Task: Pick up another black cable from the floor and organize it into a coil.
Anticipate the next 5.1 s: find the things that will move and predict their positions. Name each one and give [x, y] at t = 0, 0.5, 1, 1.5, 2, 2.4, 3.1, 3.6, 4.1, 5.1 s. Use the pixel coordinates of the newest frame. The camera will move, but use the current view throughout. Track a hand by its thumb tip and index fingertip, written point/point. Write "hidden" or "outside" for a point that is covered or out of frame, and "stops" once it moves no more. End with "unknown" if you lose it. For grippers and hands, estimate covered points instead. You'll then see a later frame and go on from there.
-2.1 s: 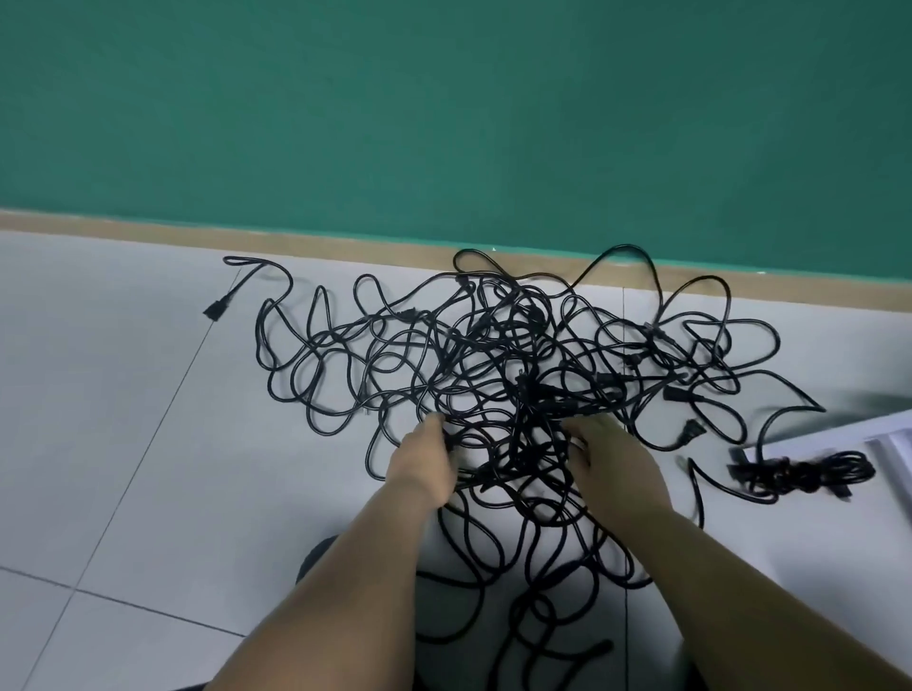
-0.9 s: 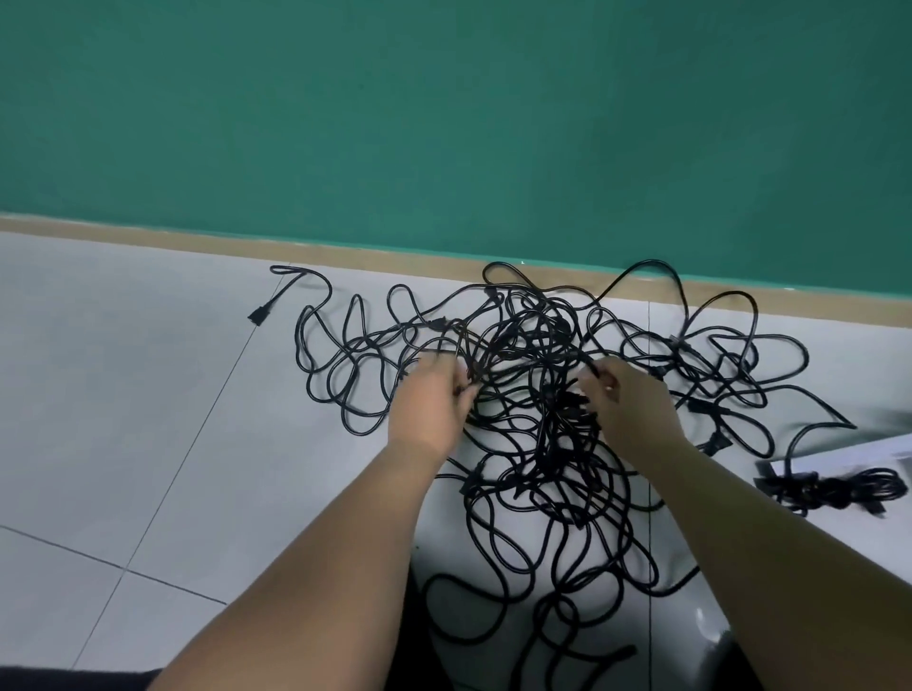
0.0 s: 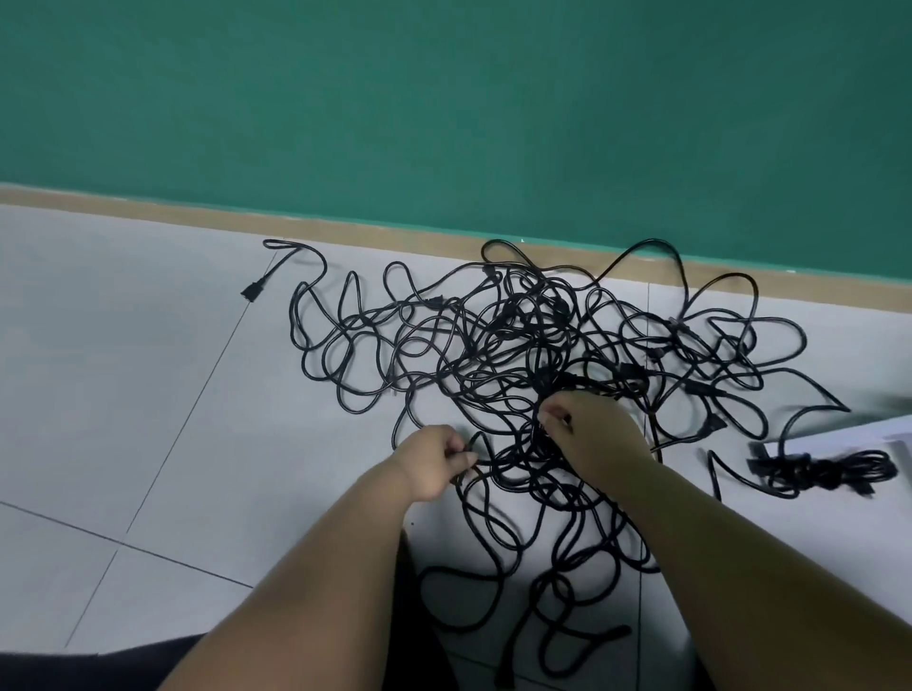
black power cable: [482, 492] [453, 345] outside [540, 110] outside outside outside outside outside outside
left hand: [472, 458]/[459, 459] [453, 247]/[452, 283] unknown
right hand: [544, 411]/[541, 412] [502, 340]/[507, 274] outside [875, 48]/[832, 27] [651, 45]/[618, 54] outside outside outside outside outside

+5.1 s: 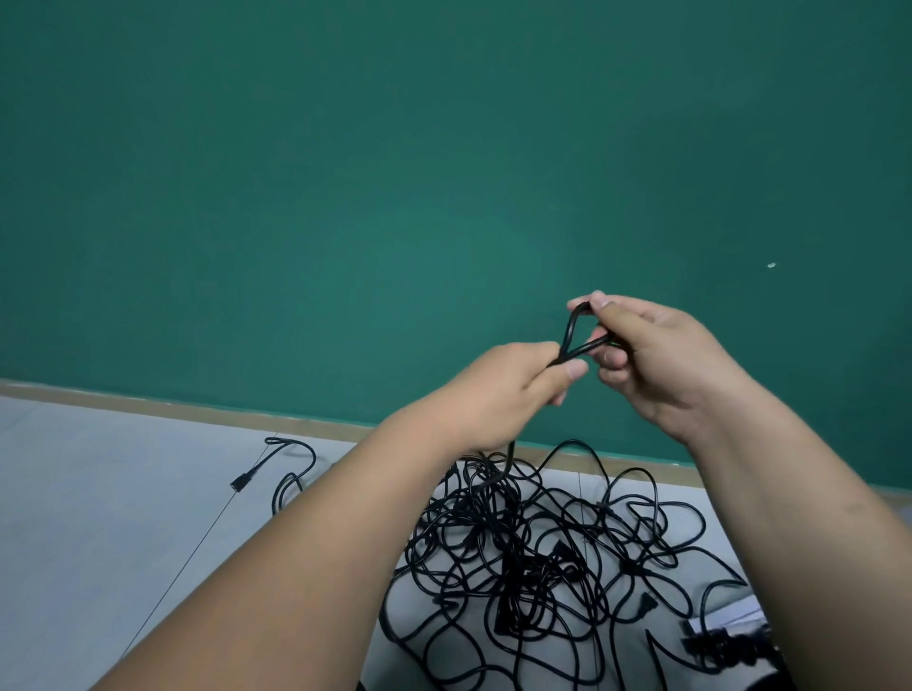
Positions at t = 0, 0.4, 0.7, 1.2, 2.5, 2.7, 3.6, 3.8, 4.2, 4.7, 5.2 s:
black power cable: [567, 349] [452, 315] [396, 306] [349, 298] [538, 313] [513, 302] [530, 338] [529, 335] [522, 320] [413, 282] [298, 253]
left hand: [576, 365]/[552, 398] [456, 262]/[460, 293] [386, 262]/[397, 278] [319, 258]/[344, 274] [533, 323]/[547, 343] [500, 302]/[521, 319] [543, 347]/[549, 363] [542, 341]/[551, 359] [527, 321]/[543, 352] [426, 260]/[439, 273] [295, 236]/[314, 246]
right hand: [592, 297]/[571, 311] [492, 386]/[476, 418] [470, 443]/[464, 424] [506, 361]/[502, 375] [558, 291]/[574, 263] [553, 315]/[552, 314] [559, 299]/[564, 302] [566, 296]/[554, 280] [571, 289]/[560, 269] [491, 372]/[464, 403] [538, 299]/[527, 306]

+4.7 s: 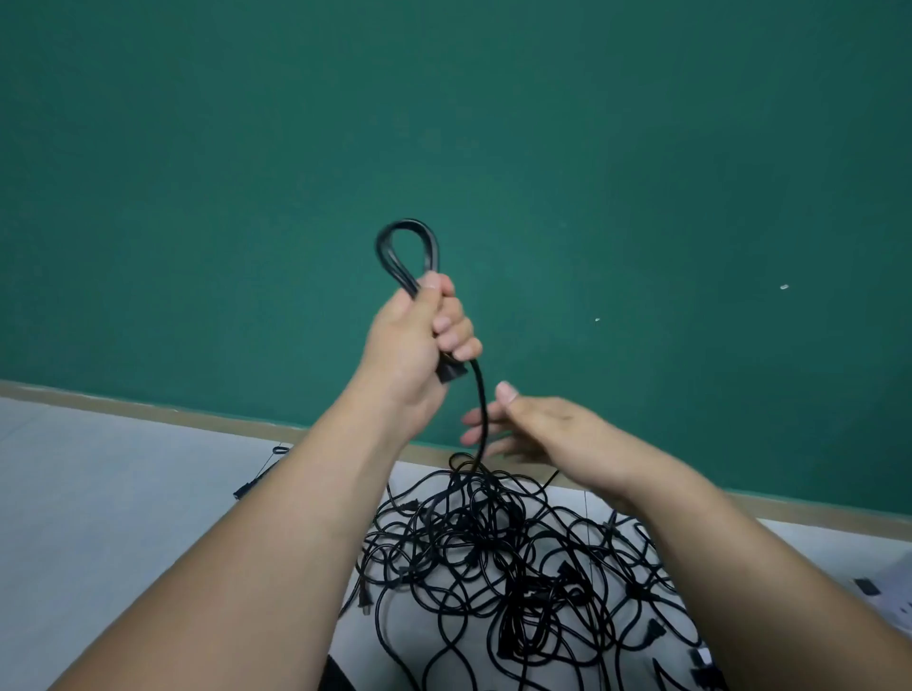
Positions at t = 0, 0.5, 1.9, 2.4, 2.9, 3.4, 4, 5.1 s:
black power cable: [425, 299] [312, 270] [544, 331] [540, 330] [548, 338] [522, 338] [317, 294] [575, 343]
left hand: [438, 278]/[450, 291] [308, 251]/[327, 262] [542, 351]/[552, 377] [538, 344]/[554, 353] [562, 338]/[572, 367] [539, 338]/[549, 362] [326, 287]/[350, 298] [584, 361]/[589, 381]
right hand: [500, 391]/[473, 422] [551, 321]/[540, 328] [606, 291]/[586, 269] [564, 319]/[567, 300] [577, 308]/[563, 301] [580, 307]/[548, 318] [499, 415]/[484, 423] [592, 287]/[588, 268]

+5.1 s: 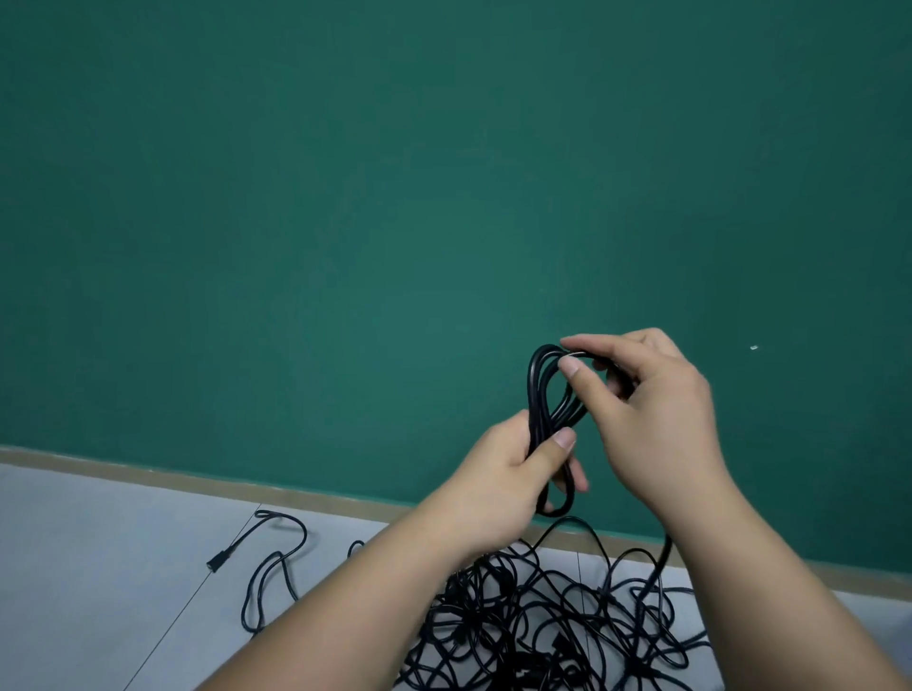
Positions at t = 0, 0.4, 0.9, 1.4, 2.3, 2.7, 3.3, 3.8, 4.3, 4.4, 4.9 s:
black power cable: [554, 413] [519, 406] [543, 427] [545, 432] [403, 378] [394, 357] [543, 429] [525, 409] [545, 437] [541, 435] [548, 441]
left hand: [564, 431]/[570, 450] [523, 421]/[539, 437] [553, 435]/[569, 452] [562, 428]/[568, 457] [418, 355]/[430, 366] [408, 362]/[411, 378] [560, 457]/[546, 461] [531, 427]/[542, 435] [554, 450]/[555, 463] [551, 448]/[556, 456] [570, 450]/[570, 480]
right hand: [568, 361]/[563, 342] [561, 365]/[557, 358] [575, 364]/[561, 369] [576, 373]/[553, 359] [505, 482]/[498, 506] [543, 411]/[533, 412] [546, 398]/[567, 376] [572, 376]/[576, 381] [577, 379]/[557, 376] [580, 380]/[555, 371] [581, 384]/[550, 377]

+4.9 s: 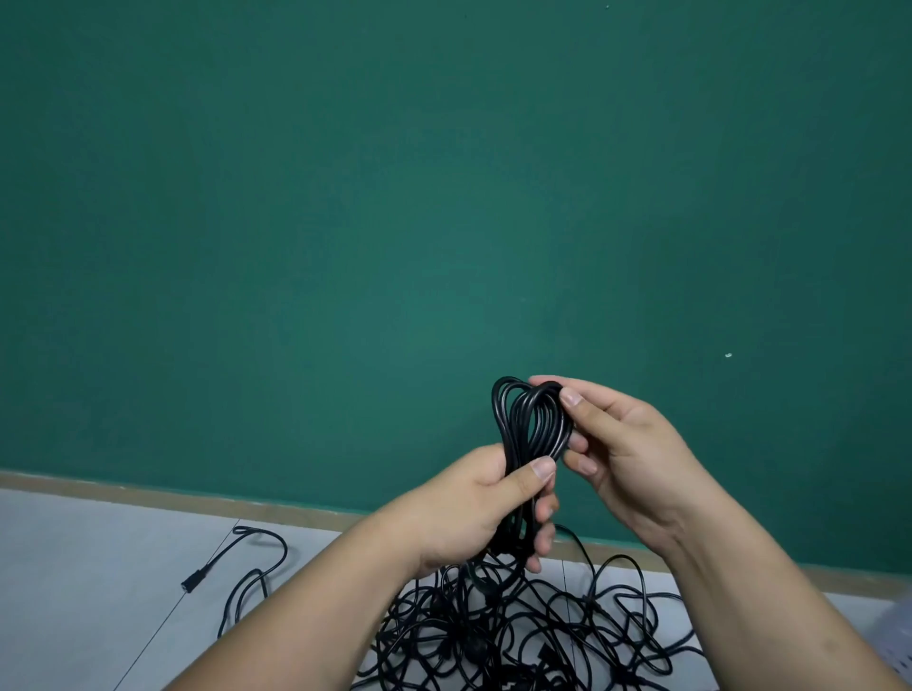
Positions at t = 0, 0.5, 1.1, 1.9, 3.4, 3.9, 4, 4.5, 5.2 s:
black power cable: [529, 453] [538, 474] [550, 471] [373, 374] [547, 454] [463, 420] [469, 441] [565, 544] [492, 414]
left hand: [551, 462]/[552, 492] [561, 498]/[543, 515] [565, 494]/[557, 498] [396, 375]/[400, 386] [543, 483]/[540, 486] [466, 437]/[462, 432] [467, 460]/[460, 456] [557, 574]/[534, 536] [488, 428]/[480, 412]
right hand: [561, 396]/[531, 388] [527, 408]/[538, 418] [541, 405]/[554, 424] [483, 479]/[478, 491] [573, 466]/[562, 479] [531, 496]/[499, 487] [511, 478]/[502, 473] [549, 470]/[549, 476] [517, 464]/[510, 485]

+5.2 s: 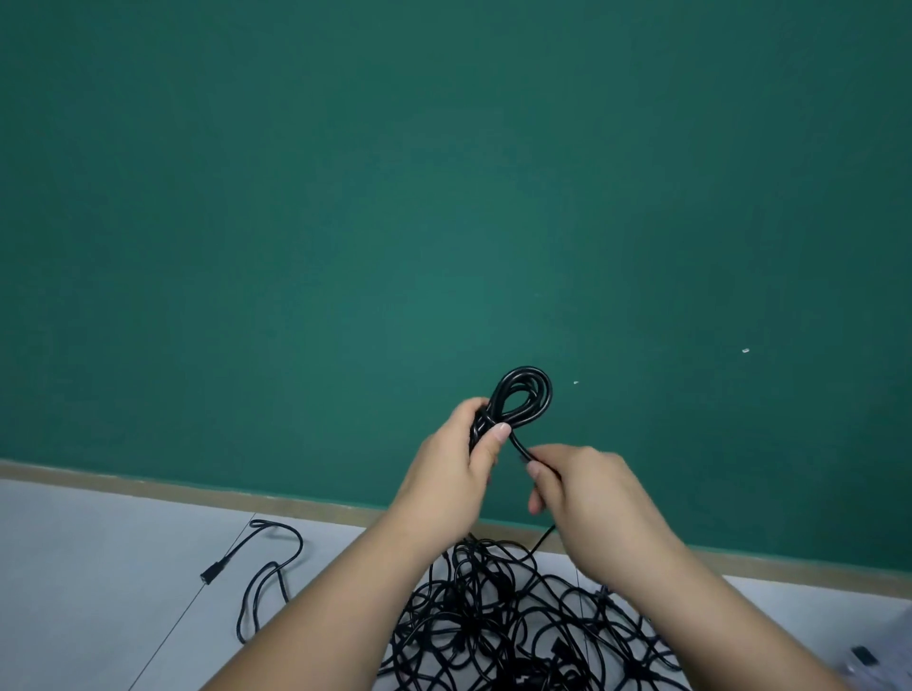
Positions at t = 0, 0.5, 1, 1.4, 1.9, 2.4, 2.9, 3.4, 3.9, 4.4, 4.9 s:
black power cable: [509, 409] [526, 401] [545, 395] [558, 389] [597, 404] [559, 388] [542, 391] [519, 385] [517, 390] [601, 427] [617, 446]
left hand: [505, 423]/[496, 407] [513, 414]/[520, 420] [534, 418]/[545, 394] [546, 412]/[553, 387] [594, 433]/[586, 378] [550, 391]/[562, 373] [549, 389]/[556, 387] [532, 394]/[528, 407] [531, 408]/[519, 396] [612, 453]/[592, 426] [640, 481]/[623, 441]
right hand: [534, 459]/[526, 479] [540, 436]/[537, 430] [558, 404]/[545, 418] [557, 401]/[559, 410] [594, 394]/[593, 387] [581, 397]/[573, 367] [561, 413]/[550, 423] [540, 428]/[523, 438] [561, 410]/[561, 384] [596, 411]/[579, 382] [643, 377]/[625, 373]

